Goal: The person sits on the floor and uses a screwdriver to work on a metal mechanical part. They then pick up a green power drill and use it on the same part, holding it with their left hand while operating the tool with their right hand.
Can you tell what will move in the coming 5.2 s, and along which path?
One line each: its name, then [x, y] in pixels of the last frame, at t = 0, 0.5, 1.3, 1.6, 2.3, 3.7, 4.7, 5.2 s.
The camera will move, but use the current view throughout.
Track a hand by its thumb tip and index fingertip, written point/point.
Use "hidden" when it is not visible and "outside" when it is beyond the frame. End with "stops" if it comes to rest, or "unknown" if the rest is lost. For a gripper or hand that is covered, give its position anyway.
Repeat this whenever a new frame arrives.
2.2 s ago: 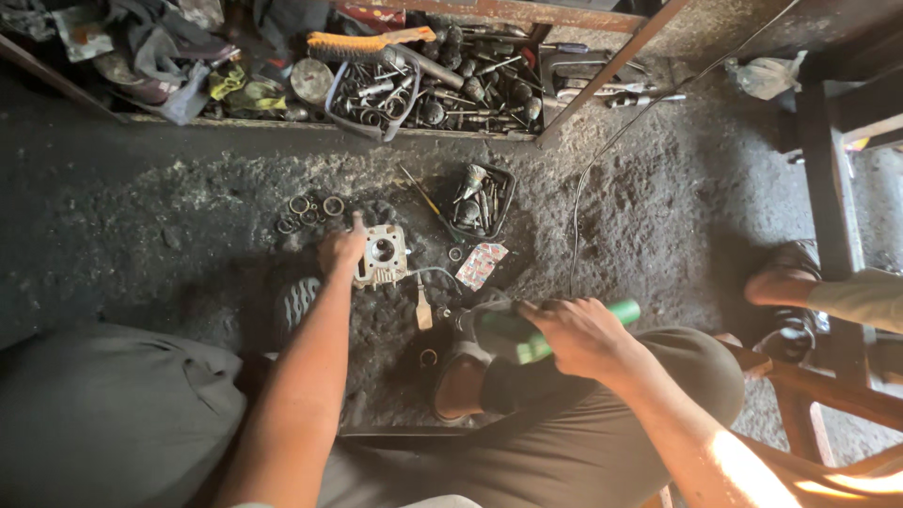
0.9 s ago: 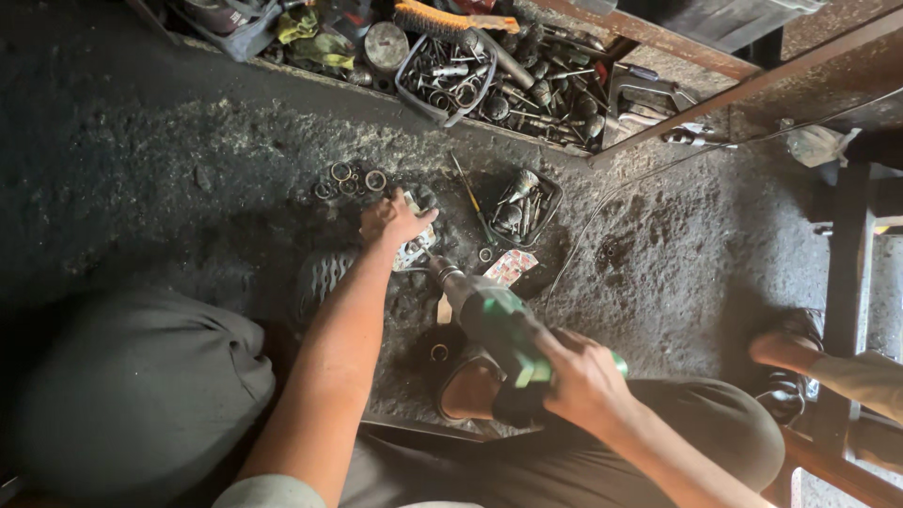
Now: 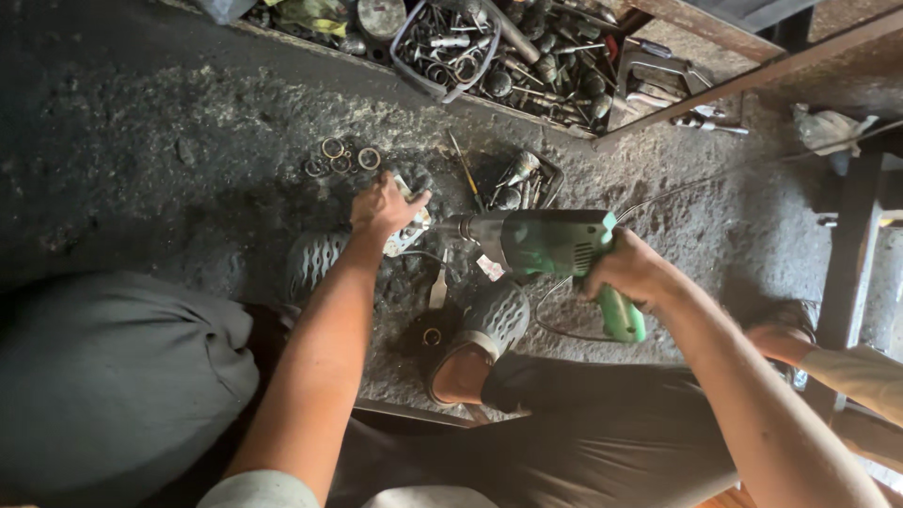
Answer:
green power drill: [547, 243] [525, 277] [498, 252] [529, 243] [505, 259] [489, 295] [455, 333] [454, 321]
metal engine cylinder head: [405, 220] [407, 220] [405, 221] [401, 221] [376, 209] stops
left hand: [430, 195]/[385, 175] [429, 195]/[385, 176] [429, 196]/[384, 176] [426, 196]/[379, 170] [401, 170]/[362, 157] [408, 179]/[376, 177] [404, 194]/[376, 170] [403, 186]/[370, 178]
right hand: [580, 293]/[591, 260] [573, 319]/[549, 251] [561, 285]/[517, 226] [589, 284]/[552, 218] [564, 301]/[537, 234] [533, 346]/[509, 261] [511, 378]/[483, 307] [501, 343]/[459, 313]

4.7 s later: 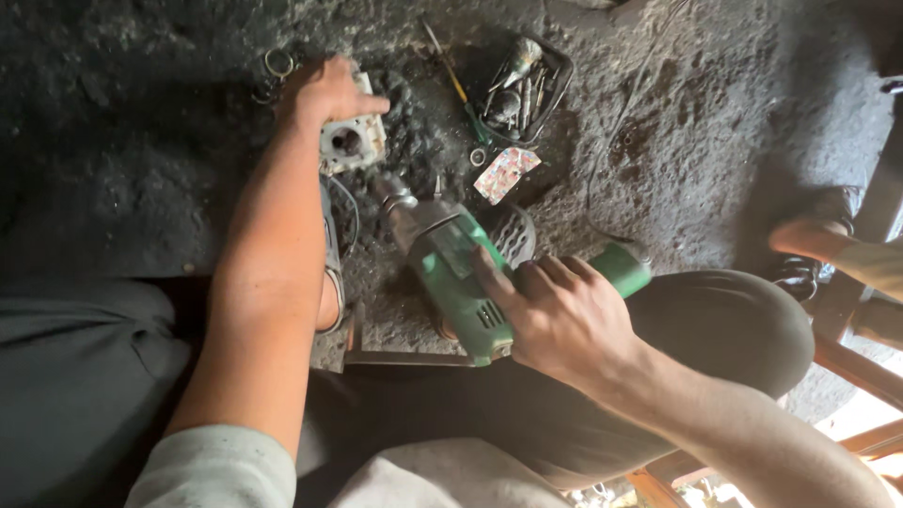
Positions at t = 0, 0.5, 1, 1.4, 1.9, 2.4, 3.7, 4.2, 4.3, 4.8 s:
green power drill: [454, 275] [452, 261] [460, 259] [471, 245] [473, 248] [484, 232] [456, 251] [507, 197] [498, 214] [479, 252]
metal engine cylinder head: [350, 137] [350, 134] [345, 127] [360, 117] [381, 121] [363, 138] [347, 140] [342, 134] [343, 131] [362, 122]
left hand: [382, 108]/[346, 81] [380, 98]/[341, 91] [374, 85]/[330, 69] [386, 72]/[350, 72] [413, 78]/[368, 54] [400, 102]/[355, 86] [363, 88]/[322, 77] [365, 83]/[323, 71] [367, 83]/[325, 70] [383, 74]/[338, 58]
right hand: [519, 316]/[483, 246] [506, 279]/[457, 252] [488, 301]/[452, 269] [502, 285]/[461, 257] [507, 279]/[468, 243] [537, 284]/[505, 186] [484, 316]/[491, 206] [538, 267]/[540, 189] [537, 269]/[540, 188] [523, 278]/[486, 246]

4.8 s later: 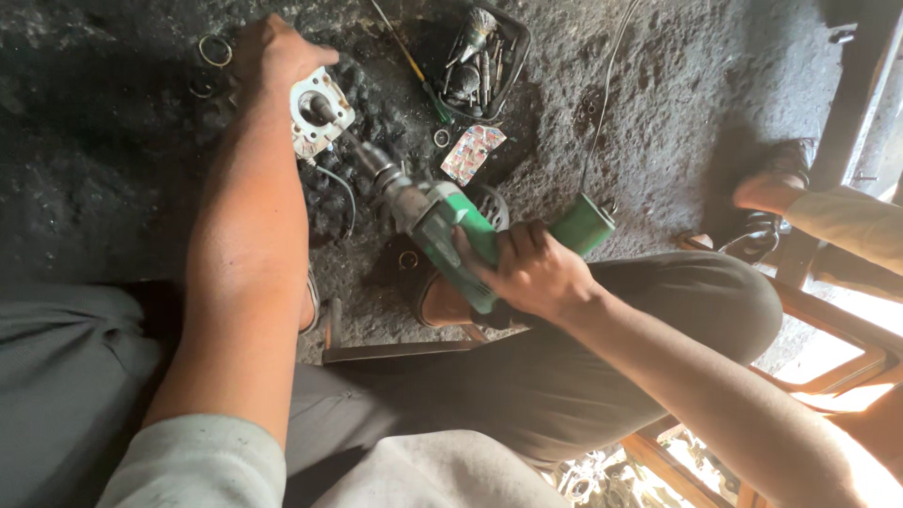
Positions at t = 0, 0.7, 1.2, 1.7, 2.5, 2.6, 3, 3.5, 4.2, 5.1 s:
green power drill: [451, 236] [439, 251] [429, 207] [516, 182] [507, 168] [503, 170] [501, 183] [451, 199] [445, 150] [461, 173]
metal engine cylinder head: [319, 110] [330, 111] [297, 123] [301, 116] [297, 102] [300, 101] [322, 99] [327, 98] [347, 111] [347, 106]
left hand: [335, 57]/[284, 43] [345, 54]/[289, 41] [308, 61]/[269, 67] [337, 72]/[281, 35] [242, 99]/[260, 121] [252, 90]/[261, 107] [309, 54]/[275, 49] [310, 18]/[279, 44] [326, 38]/[285, 39] [324, 33]/[271, 22]
right hand: [499, 258]/[458, 229] [482, 280]/[447, 226] [464, 275]/[470, 175] [540, 259]/[531, 183] [526, 242]/[519, 163] [522, 246]/[516, 164] [526, 255]/[513, 177] [492, 259]/[492, 179] [524, 203]/[467, 113] [523, 217]/[481, 133]

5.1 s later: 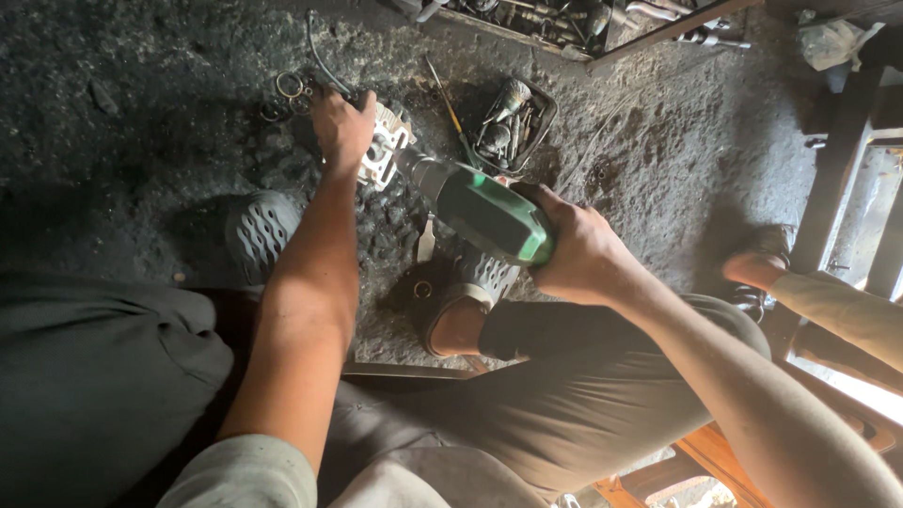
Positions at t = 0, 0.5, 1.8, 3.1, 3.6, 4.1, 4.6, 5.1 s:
green power drill: [488, 213] [505, 154] [468, 174] [445, 238] [433, 238] [431, 242] [435, 244] [467, 197]
metal engine cylinder head: [382, 145] [381, 149] [351, 144] [349, 133] [339, 140] [330, 144] [341, 149] [338, 149]
left hand: [374, 82]/[329, 67] [375, 85]/[340, 79] [342, 76]/[325, 80] [351, 114]/[321, 126] [344, 80]/[306, 89] [346, 83]/[301, 86] [351, 92]/[309, 93] [347, 93]/[310, 97]
right hand: [540, 259]/[510, 181] [550, 222]/[546, 148] [511, 230]/[517, 192] [496, 268]/[448, 235] [484, 267]/[437, 248] [466, 275]/[422, 248] [491, 301]/[458, 208] [506, 261]/[493, 201]

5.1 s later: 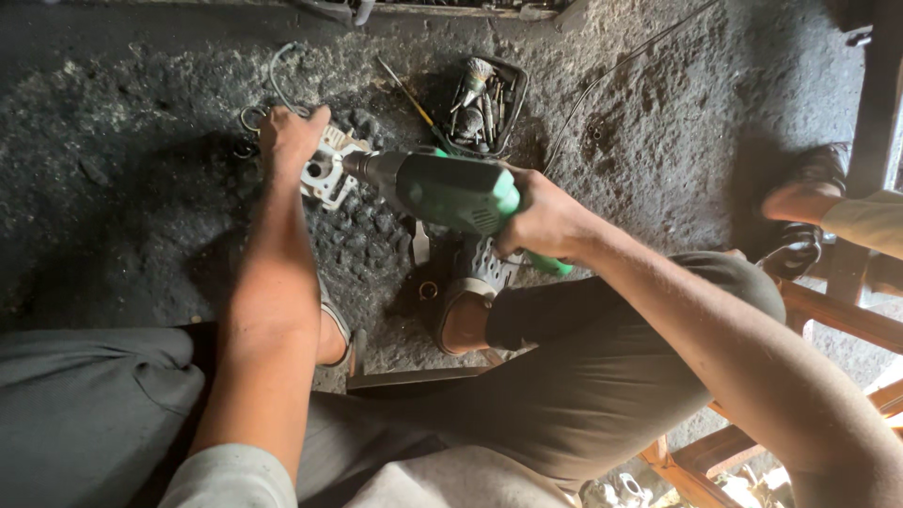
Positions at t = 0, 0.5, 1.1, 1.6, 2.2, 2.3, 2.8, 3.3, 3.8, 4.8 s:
green power drill: [449, 190] [431, 219] [431, 213] [415, 254] [423, 257] [424, 257] [443, 248] [446, 219] [471, 248] [420, 284]
metal engine cylinder head: [330, 165] [335, 171] [333, 171] [320, 164] [326, 156] [330, 154] [348, 153] [358, 162] [354, 150] [353, 176]
left hand: [325, 109]/[294, 121] [336, 115]/[297, 118] [333, 116]/[295, 118] [324, 110]/[275, 106] [321, 89]/[289, 107] [329, 89]/[300, 109] [360, 100]/[323, 112] [351, 93]/[317, 99] [362, 91]/[330, 107] [338, 115]/[323, 132]
right hand: [500, 249]/[479, 188] [499, 263]/[453, 193] [493, 253]/[459, 197] [472, 279]/[423, 232] [452, 307]/[423, 240] [459, 295]/[422, 237] [477, 266]/[434, 236] [492, 240]/[451, 208] [534, 306]/[492, 224] [477, 336]/[434, 248]

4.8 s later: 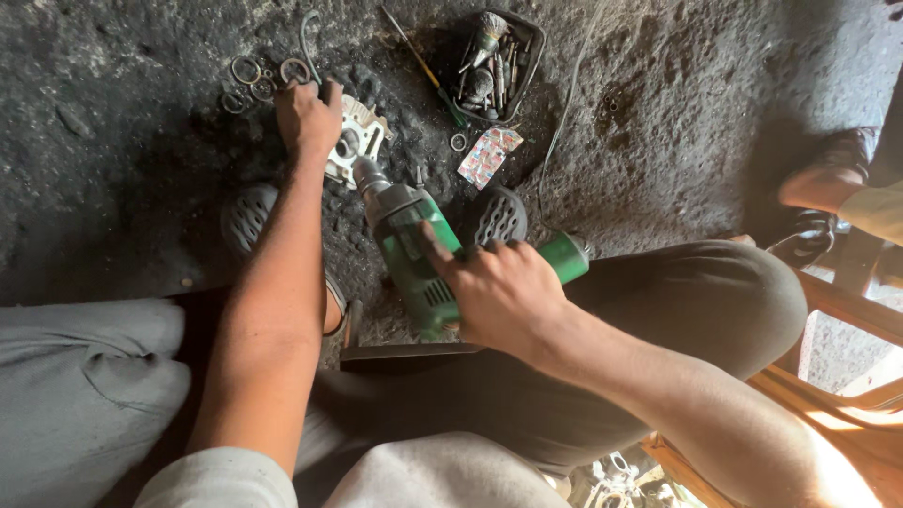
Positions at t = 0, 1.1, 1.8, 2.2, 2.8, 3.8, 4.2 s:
green power drill: [419, 257] [436, 243] [444, 235] [420, 257] [463, 203] [443, 192] [475, 148]
metal engine cylinder head: [353, 140] [354, 135] [357, 134] [358, 133] [360, 134] [353, 131] [343, 120]
left hand: [338, 72]/[322, 91] [343, 69]/[325, 82] [350, 73]/[332, 85] [351, 70]/[330, 81] [353, 75]/[336, 91] [347, 67]/[327, 79] [342, 51]/[310, 52]
right hand: [476, 313]/[436, 220] [466, 311]/[460, 208] [468, 305]/[475, 198] [452, 300]/[411, 248] [504, 264]/[487, 180] [497, 254]/[487, 183] [534, 219]/[504, 143]

